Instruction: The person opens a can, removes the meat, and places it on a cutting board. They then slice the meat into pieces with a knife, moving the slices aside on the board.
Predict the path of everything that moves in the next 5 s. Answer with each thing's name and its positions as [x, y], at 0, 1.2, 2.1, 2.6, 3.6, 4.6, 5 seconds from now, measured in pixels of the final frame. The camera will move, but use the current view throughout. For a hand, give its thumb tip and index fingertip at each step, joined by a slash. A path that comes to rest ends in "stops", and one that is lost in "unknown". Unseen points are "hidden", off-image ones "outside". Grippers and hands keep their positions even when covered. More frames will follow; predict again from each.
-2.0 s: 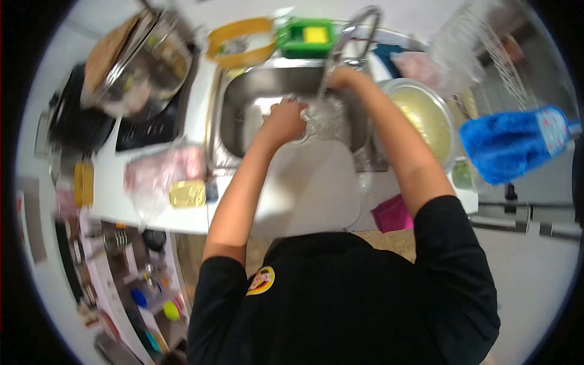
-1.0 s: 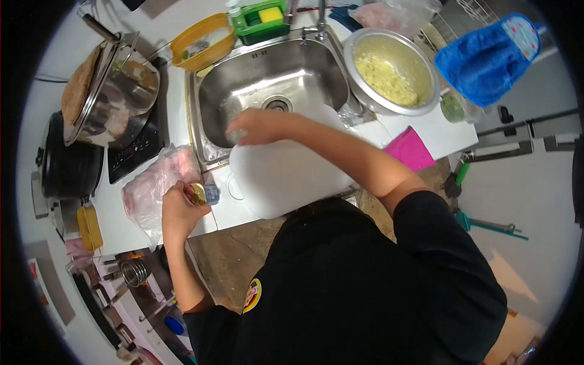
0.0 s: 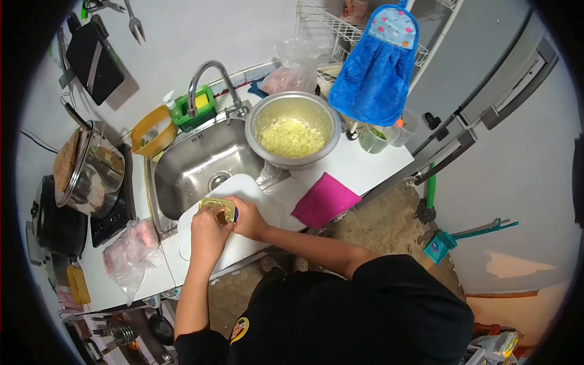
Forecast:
blue and gold meat can: [222, 211] [241, 217] [241, 213] [221, 205] [231, 214] [224, 208] [224, 208]
gold pull-tab can lid: [217, 209] [241, 216] [241, 213] [218, 203] [228, 212] [222, 208] [222, 208]
metal bowl of chopped cabbage: [293, 130] [293, 130] [293, 130] [293, 130] [293, 129] [374, 166] [370, 168]
left hand: [232, 227]/[222, 211] [236, 214]/[230, 205] [242, 229]/[234, 216] [245, 223]/[240, 221] [222, 227]/[223, 209] [338, 119]/[336, 112] [332, 124]/[323, 118]
right hand: [221, 222]/[222, 200] [228, 227]/[237, 207] [226, 229]/[234, 206] [231, 219]/[236, 209] [326, 144]/[340, 145] [414, 191]/[416, 167] [410, 190]/[411, 168]

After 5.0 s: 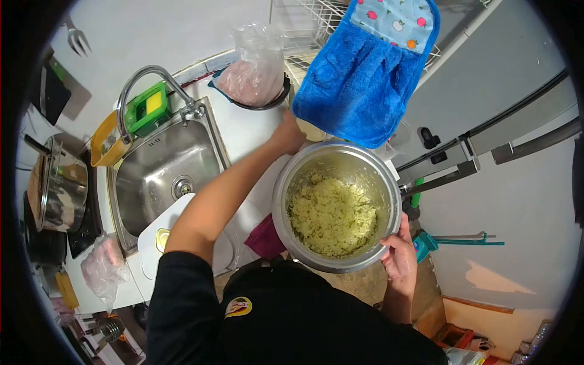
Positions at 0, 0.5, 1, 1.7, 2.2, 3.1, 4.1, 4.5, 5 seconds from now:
blue and gold meat can: [164, 241] [164, 241] [164, 241] [169, 257] [166, 264] [167, 263] [161, 265] [163, 264] [166, 275]
gold pull-tab can lid: [163, 241] [163, 241] [163, 241] [167, 254] [166, 262] [167, 261] [161, 264] [163, 263] [166, 274]
steel kitchen knife: hidden [154, 196] [113, 278] [140, 314] [137, 324] [132, 313] [158, 292] [122, 293] [132, 270]
metal bowl of chopped cabbage: [337, 206] [283, 195] [261, 157] stops
left hand: [302, 130]/[292, 120] [156, 225]/[156, 200] [119, 304]/[120, 291] [142, 328]/[139, 311] [136, 336]/[134, 318] [129, 321]/[129, 306] [157, 303]/[152, 302] [129, 311]/[126, 313] [138, 285]/[129, 278]
right hand: [383, 240]/[390, 207] [338, 218]/[343, 184] [298, 184]/[316, 164] [182, 270]/[185, 244] [178, 276]/[158, 230] [178, 272]/[163, 234] [177, 272]/[154, 238] [171, 276]/[163, 233] [175, 281]/[169, 249]

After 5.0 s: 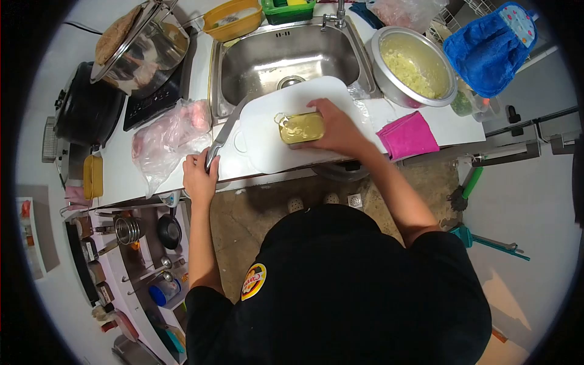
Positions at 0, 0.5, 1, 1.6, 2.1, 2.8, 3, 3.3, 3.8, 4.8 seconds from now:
blue and gold meat can: [302, 130] [302, 130] [298, 125] [302, 119] [303, 119] [294, 117] [298, 116] [293, 117] [292, 121] [290, 123]
gold pull-tab can lid: [302, 128] [302, 129] [299, 124] [303, 118] [314, 120] [317, 132] [320, 124] [316, 134] [307, 141] [308, 142]
left hand: [217, 159]/[207, 149] [282, 126]/[278, 104] [283, 129]/[267, 115] [290, 112]/[283, 110] [294, 130]/[295, 131] [307, 158]/[307, 161] [300, 139]/[301, 139] [303, 160]/[303, 161] [291, 166]/[290, 169] [295, 163]/[294, 171]
right hand: [300, 145]/[309, 108] [298, 148]/[311, 121] [295, 141]/[308, 120] [295, 133]/[311, 113] [295, 131]/[310, 113] [295, 135]/[310, 117] [294, 133]/[310, 115] [294, 136]/[309, 116] [293, 138]/[301, 110] [299, 143]/[300, 105]

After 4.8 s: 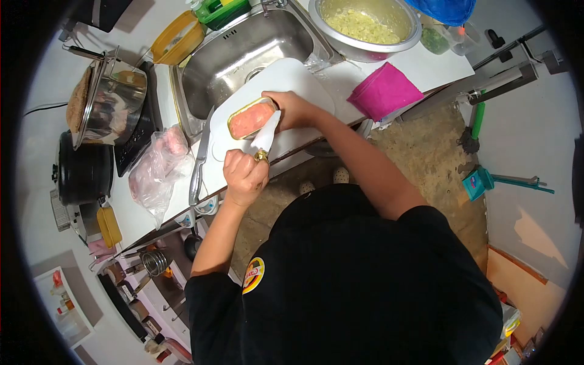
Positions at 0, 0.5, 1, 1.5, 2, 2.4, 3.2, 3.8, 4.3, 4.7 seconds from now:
blue and gold meat can: [253, 120] [252, 107] [261, 110] [261, 110] [256, 106] [230, 104] [243, 104] [265, 98] [261, 111] [262, 106]
gold pull-tab can lid: [266, 135] [307, 125] [297, 195] hidden hidden hidden hidden hidden hidden hidden
pink block of luncheon meat: [251, 120] [251, 105] [259, 108] [259, 108] [254, 103] hidden hidden hidden hidden hidden
left hand: [263, 159]/[262, 168] [301, 154]/[299, 164] [295, 189]/[287, 191] [340, 142]/[338, 136] [255, 161]/[263, 149] [231, 118]/[230, 105] [254, 114]/[236, 95] [278, 118]/[244, 95] [273, 140]/[255, 82] [275, 138]/[256, 80]
right hand: [268, 136]/[258, 98] [257, 121]/[265, 98] [289, 123]/[281, 86] [306, 130]/[300, 82] [265, 121]/[266, 92] [239, 124]/[247, 92] [297, 47]/[280, 41] [254, 116]/[276, 63] [261, 142]/[242, 80] [260, 138]/[252, 71]

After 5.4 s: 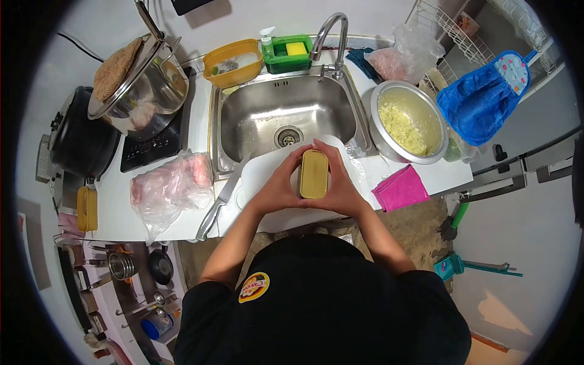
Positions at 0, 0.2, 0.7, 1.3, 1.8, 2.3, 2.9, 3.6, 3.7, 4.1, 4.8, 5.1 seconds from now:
blue and gold meat can: [314, 174] [313, 171] [309, 171] [309, 169] [308, 166] [356, 146] [344, 159] [340, 168] [342, 170] [338, 176] stops
pink block of luncheon meat: hidden hidden hidden hidden hidden [305, 168] [282, 180] [285, 180] [287, 180] [291, 183] [280, 179] [281, 180]
left hand: [315, 205]/[311, 145] [314, 204]/[308, 145] [317, 201]/[303, 144] [316, 200]/[298, 145] [316, 198]/[297, 139] [318, 177]/[293, 145] [273, 184]/[253, 164] [281, 206]/[286, 155] [281, 203]/[294, 155] [283, 203]/[309, 159] [218, 218]/[211, 200] [224, 219]/[219, 206]
right hand: [300, 204]/[315, 141] [300, 201]/[313, 139] [304, 210]/[321, 140] [299, 197]/[314, 138] [295, 200]/[313, 138] [341, 166]/[372, 124] [341, 168]/[358, 135] [335, 188]/[359, 157] [338, 193]/[362, 157] [343, 201]/[356, 155] [282, 200]/[276, 159] [286, 202]/[282, 163]

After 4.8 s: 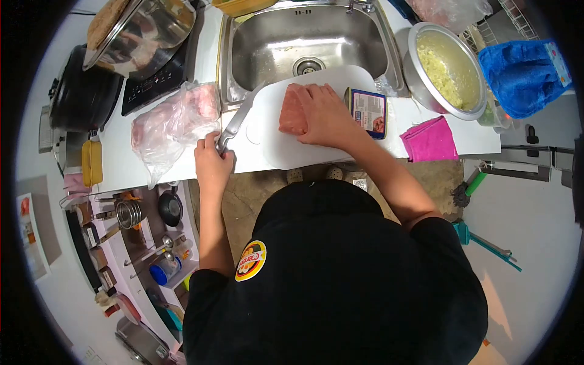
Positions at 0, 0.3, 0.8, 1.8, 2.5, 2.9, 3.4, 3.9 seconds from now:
steel kitchen knife: [234, 125] [235, 122] [274, 137] [252, 140] [239, 187] [234, 168] [238, 166] [242, 179]
left hand: [224, 154]/[217, 134] [231, 155]/[226, 140] [259, 177]/[259, 147] [247, 182]/[241, 167] [242, 203]/[248, 216] [236, 183]/[242, 197] [242, 193]/[250, 206] [247, 204]/[255, 217]
right hand: [299, 134]/[294, 87] [303, 137]/[301, 92] [293, 135]/[303, 94] [294, 134]/[304, 96] [258, 127]/[258, 96] [270, 119]/[274, 95] [242, 185]/[225, 172] [251, 201]/[245, 189]

